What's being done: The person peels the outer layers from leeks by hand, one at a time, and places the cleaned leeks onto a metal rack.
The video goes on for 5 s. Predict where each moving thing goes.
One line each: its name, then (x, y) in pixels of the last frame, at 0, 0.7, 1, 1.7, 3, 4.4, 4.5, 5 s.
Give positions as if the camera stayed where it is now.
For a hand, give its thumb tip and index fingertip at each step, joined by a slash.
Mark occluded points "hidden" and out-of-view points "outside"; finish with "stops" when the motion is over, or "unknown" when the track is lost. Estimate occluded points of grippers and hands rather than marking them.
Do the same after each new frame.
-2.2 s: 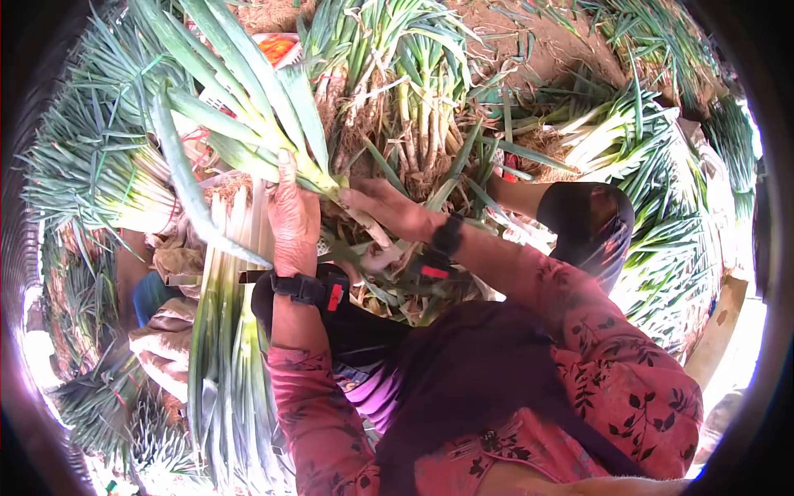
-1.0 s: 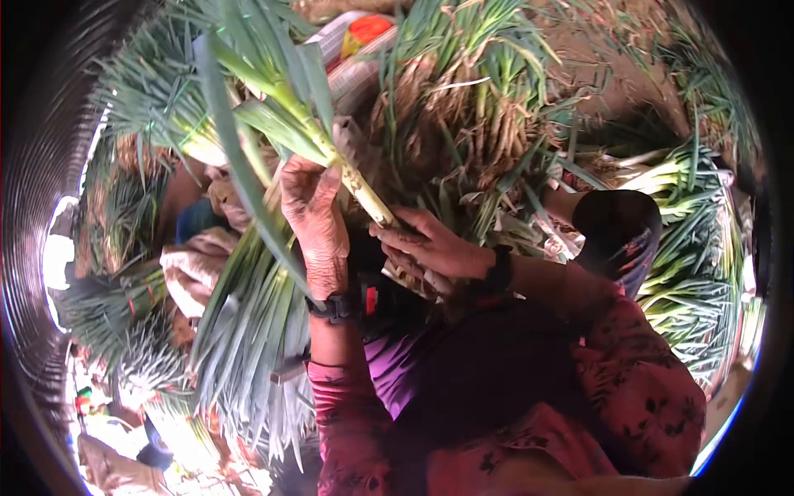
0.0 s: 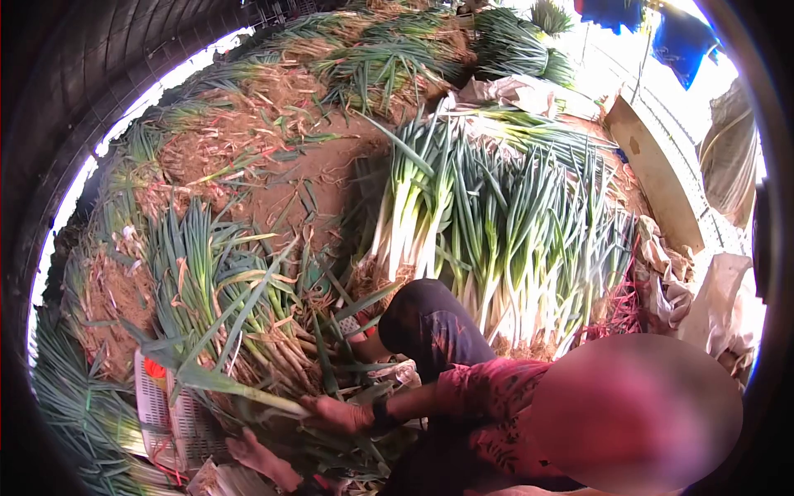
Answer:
leek: (230, 387) (236, 419) (220, 422) (245, 406) (214, 430) (179, 470) (179, 467) (178, 488)
left hand: (245, 429)/(232, 427) (238, 427)/(227, 419) (229, 431)/(215, 429) (304, 450)/(303, 442) (230, 441)/(229, 444) (177, 466)/(180, 453) (178, 464)/(183, 453) (170, 490)/(176, 481)
right hand: (303, 424)/(302, 412) (322, 456)/(318, 454) (315, 456)/(308, 445) (320, 445)/(307, 436) (311, 450)/(296, 441) (276, 482)/(277, 485) (259, 468)/(260, 471) (381, 416)/(376, 415)

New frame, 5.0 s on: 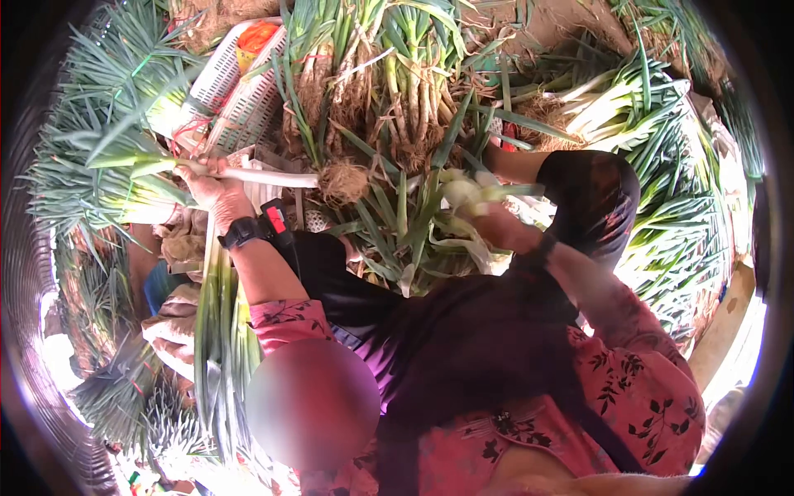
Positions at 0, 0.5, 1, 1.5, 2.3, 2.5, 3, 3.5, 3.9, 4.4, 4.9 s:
leek: (184, 166) (205, 136) (261, 149) (317, 132) hidden hidden (204, 313) (209, 292) (211, 277) (209, 268) (209, 268)
left hand: (171, 165)/(189, 155) (197, 145)/(215, 121) (251, 138)/(273, 132) (317, 134)/(349, 135) unknown
right hand: (477, 228)/(469, 221) (319, 179)/(330, 160) (476, 300)/(460, 279) (428, 120)/(418, 86) (325, 141)/(303, 123) (365, 161)/(359, 150) (395, 197)/(396, 192) (401, 220)/(402, 214) (400, 222)/(400, 216) (416, 132)/(417, 129) (377, 123)/(388, 127)

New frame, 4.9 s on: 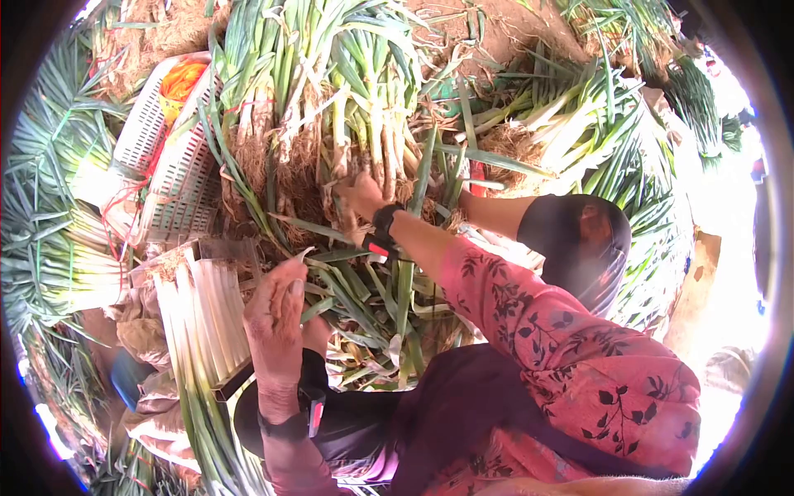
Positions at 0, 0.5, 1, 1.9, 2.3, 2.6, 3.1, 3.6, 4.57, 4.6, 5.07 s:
leek: (370, 118) (355, 135) (422, 208) (359, 178) (331, 214) (326, 223) (328, 235) (363, 219) (302, 216) (297, 237) (155, 289)
left hand: (296, 289)/(293, 263) (318, 276)/(318, 259) (305, 282)/(337, 257) (403, 265)/(409, 260) (345, 213)/(318, 205) (332, 222)/(315, 225) (335, 233)/(335, 229) (499, 326)/(500, 320) (442, 305)/(405, 245) (398, 316)/(383, 244) (137, 265)/(170, 230)
right hand: (339, 187)/(351, 189) (373, 228)/(373, 234) (392, 287)/(401, 318) (461, 341)/(448, 333) (416, 306)/(420, 287) (415, 302)/(421, 286) (415, 317)/(412, 303) (411, 268)/(400, 266) (482, 333)/(450, 334) (479, 341)/(443, 344) (413, 321)/(379, 337)

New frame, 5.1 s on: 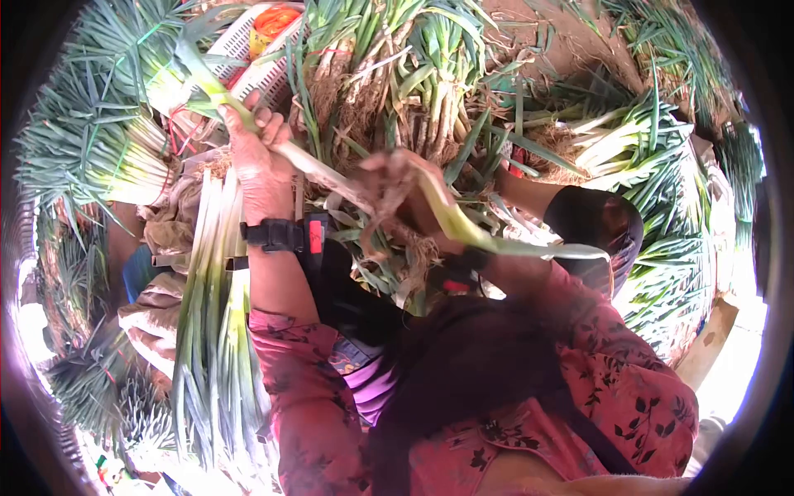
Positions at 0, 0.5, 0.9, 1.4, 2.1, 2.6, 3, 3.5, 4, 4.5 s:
leek: (238, 112) (203, 146) (238, 117) (208, 141) (222, 141) (97, 256) (162, 356) (204, 285) (213, 279) (221, 257)
left hand: (222, 108)/(259, 92) (173, 141)/(218, 112) (249, 126)/(296, 112) (211, 132)/(253, 106) (219, 137)/(227, 120) (51, 277)/(50, 236) (154, 416)/(149, 400) (190, 325)/(177, 304) (227, 304)/(218, 291) (231, 289)/(229, 273)
right hand: (426, 172)/(397, 179) (447, 199)/(424, 184) (337, 197)/(320, 217) (388, 242)/(382, 229) (367, 235)/(358, 219) (278, 231)/(266, 209) (184, 251)/(182, 243) (234, 187)/(236, 184) (235, 210)/(233, 207) (293, 203)/(281, 197)

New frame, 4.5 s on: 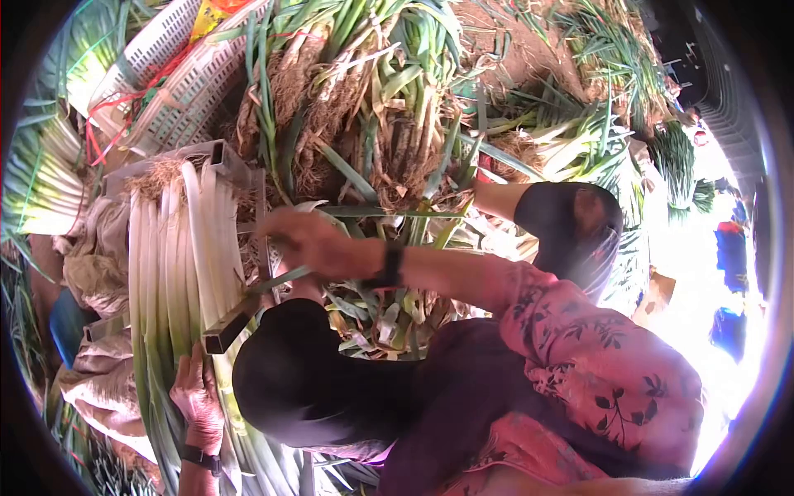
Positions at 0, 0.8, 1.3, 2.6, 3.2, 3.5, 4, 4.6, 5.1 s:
leek: hidden (430, 90) (454, 61) (590, 177) (486, 130) (442, 119) (414, 129) (392, 95) (386, 116)
left hand: (206, 365)/(198, 344) (317, 347)/(332, 311) (548, 204)/(538, 198) (650, 112)/(599, 57) (481, 118)/(468, 129) (542, 284)/(529, 267) (465, 130)/(441, 103) (514, 217)/(507, 190) (406, 143)/(386, 151)
right hand: (285, 241)/(266, 233) (415, 142)/(422, 144) (439, 100)/(428, 113) (517, 350)/(503, 344) (471, 287)/(464, 255) (451, 240)/(443, 214) (435, 233)/(429, 220) (466, 236)/(454, 211) (488, 232)/(477, 212)

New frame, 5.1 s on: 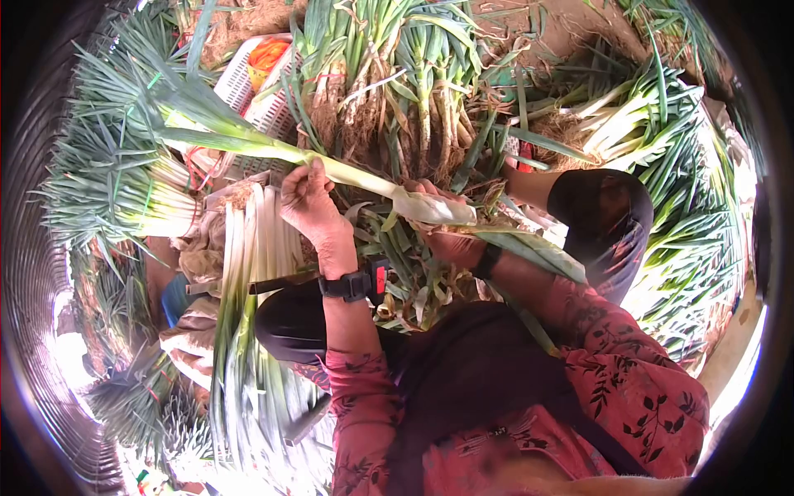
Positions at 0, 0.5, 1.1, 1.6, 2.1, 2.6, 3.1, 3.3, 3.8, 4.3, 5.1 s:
leek: (292, 154) (253, 175) (208, 183) (189, 236) (178, 255) (188, 238) (174, 256) (185, 238) (158, 381) (236, 328) (231, 309)
left hand: (317, 162)/(309, 170) (253, 204)/(269, 189) (200, 176)/(227, 163) (171, 230)/(189, 208) (156, 268)/(166, 233) (162, 242)/(175, 213) (158, 267)/(168, 236) (174, 240)/(189, 219) (151, 386)/(148, 369) (227, 339)/(218, 334) (234, 327)/(228, 306)
right hand: (411, 212)/(408, 197) (420, 214)/(378, 212) (296, 209)/(292, 205) (521, 273)/(513, 279) (415, 249)/(406, 241) (349, 290)/(365, 273) (428, 196)/(416, 181) (328, 289)/(320, 265) (213, 302)/(210, 300) (235, 229)/(236, 229) (245, 228)/(245, 228)

